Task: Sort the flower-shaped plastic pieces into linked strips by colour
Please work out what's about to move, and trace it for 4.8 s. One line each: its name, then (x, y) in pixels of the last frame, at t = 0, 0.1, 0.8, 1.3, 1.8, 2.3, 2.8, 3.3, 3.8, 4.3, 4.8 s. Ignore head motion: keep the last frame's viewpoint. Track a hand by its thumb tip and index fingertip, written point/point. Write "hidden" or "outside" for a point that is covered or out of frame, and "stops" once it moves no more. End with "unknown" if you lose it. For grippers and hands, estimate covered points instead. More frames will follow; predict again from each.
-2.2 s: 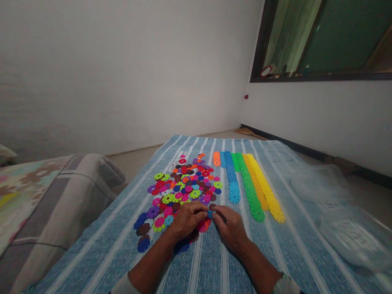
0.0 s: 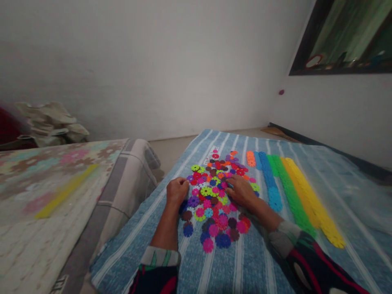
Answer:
blue flower-shaped plastic piece: hidden hidden hidden hidden hidden hidden hidden hidden (231, 174) (258, 164) (258, 165)
left hand: (188, 181)/(190, 183) (188, 182)/(190, 184) (196, 190)/(194, 189) (200, 190)/(195, 185) (194, 187)/(193, 183) (188, 187)/(192, 186) (205, 195)/(201, 182) (196, 196)/(201, 186) (196, 194)/(199, 184) stops
right hand: (227, 188)/(226, 184) (225, 188)/(224, 182) (211, 195)/(212, 195) (201, 208)/(201, 206) (208, 214)/(208, 214) (229, 201)/(228, 207) (213, 196)/(212, 199) (209, 201)/(209, 198) (233, 177)/(230, 180) (262, 162)/(258, 163) (253, 165)/(252, 166)

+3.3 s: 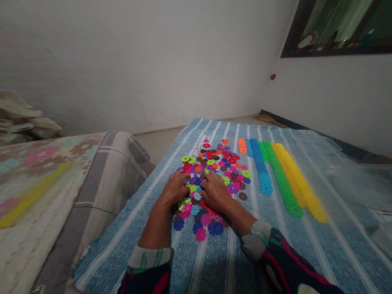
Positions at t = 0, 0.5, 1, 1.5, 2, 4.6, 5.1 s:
blue flower-shaped plastic piece: hidden (221, 164) (248, 152) stops
right hand: (200, 193)/(200, 190) (224, 168)/(221, 170) (252, 150)/(249, 152) (244, 154)/(243, 155) (200, 174)/(202, 172) (227, 203)/(225, 204) (228, 206)/(225, 209)

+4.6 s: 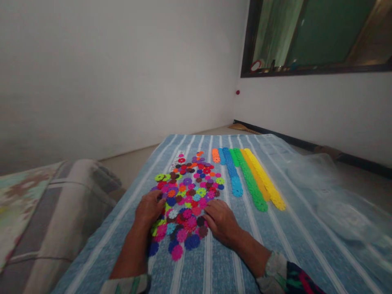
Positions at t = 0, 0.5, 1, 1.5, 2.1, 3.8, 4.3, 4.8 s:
lime green flower-shaped plastic piece: (160, 177) (160, 177) (160, 177) (160, 177) (160, 178) (167, 177) (168, 175) (168, 171)

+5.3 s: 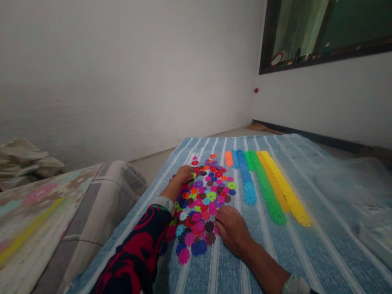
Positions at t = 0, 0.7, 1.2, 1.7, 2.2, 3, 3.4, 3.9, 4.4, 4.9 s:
lime green flower-shaped plastic piece: (194, 175) (198, 180) (217, 199) (224, 204) stops
left hand: (192, 178)/(195, 175) (204, 184)/(199, 185) (225, 201)/(220, 205) (224, 201)/(228, 204) (223, 204)/(229, 204) (222, 206)/(227, 208) (220, 207)/(225, 209) (219, 206)/(222, 211) stops
right hand: (217, 222)/(213, 223) (222, 208)/(217, 203) (225, 206)/(218, 197) (223, 208)/(216, 197) (224, 208)/(217, 199) (225, 208)/(219, 202) stops

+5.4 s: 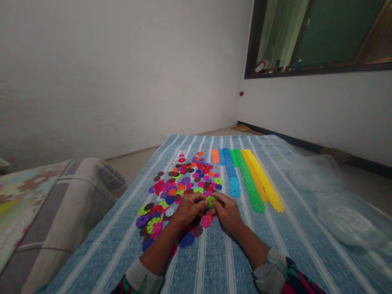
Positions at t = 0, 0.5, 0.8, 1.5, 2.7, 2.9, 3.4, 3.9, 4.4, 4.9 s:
lime green flower-shaped plastic piece: (211, 201) (216, 196) (216, 196) (217, 196) (228, 186) (228, 186) (226, 186) (220, 191) (215, 195) (213, 196)
left hand: (209, 202)/(208, 206) (209, 204)/(211, 200) (214, 214)/(216, 207) (210, 208)/(212, 207) (223, 191)/(224, 186) (215, 192)/(217, 188) (215, 185)/(216, 182) (215, 177)/(214, 177) (213, 173)/(212, 168) (207, 172)/(206, 174)
right hand: (214, 202)/(208, 197) (219, 196)/(215, 192) (219, 196)/(216, 192) (219, 196)/(215, 193) (229, 187)/(228, 182) (228, 187)/(227, 183) (227, 188)/(225, 184) (220, 194)/(217, 190) (216, 198)/(212, 195) (214, 200)/(209, 197)

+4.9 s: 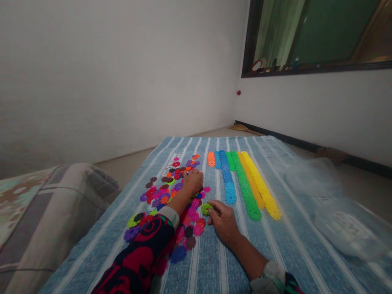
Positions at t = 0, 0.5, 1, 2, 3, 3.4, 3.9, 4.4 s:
lime green flower-shaped plastic piece: (206, 208) (205, 210) (203, 199) (202, 155) (198, 156) stops
left hand: (202, 177)/(202, 178) (204, 181)/(203, 181) (190, 191)/(189, 191) (159, 197)/(160, 194) unknown
right hand: (209, 209)/(204, 206) (208, 211)/(202, 207) (209, 198)/(203, 195) (204, 154)/(203, 153) (181, 191)/(181, 196) (141, 228)/(147, 226) (131, 235)/(139, 224) (151, 214)/(154, 213)

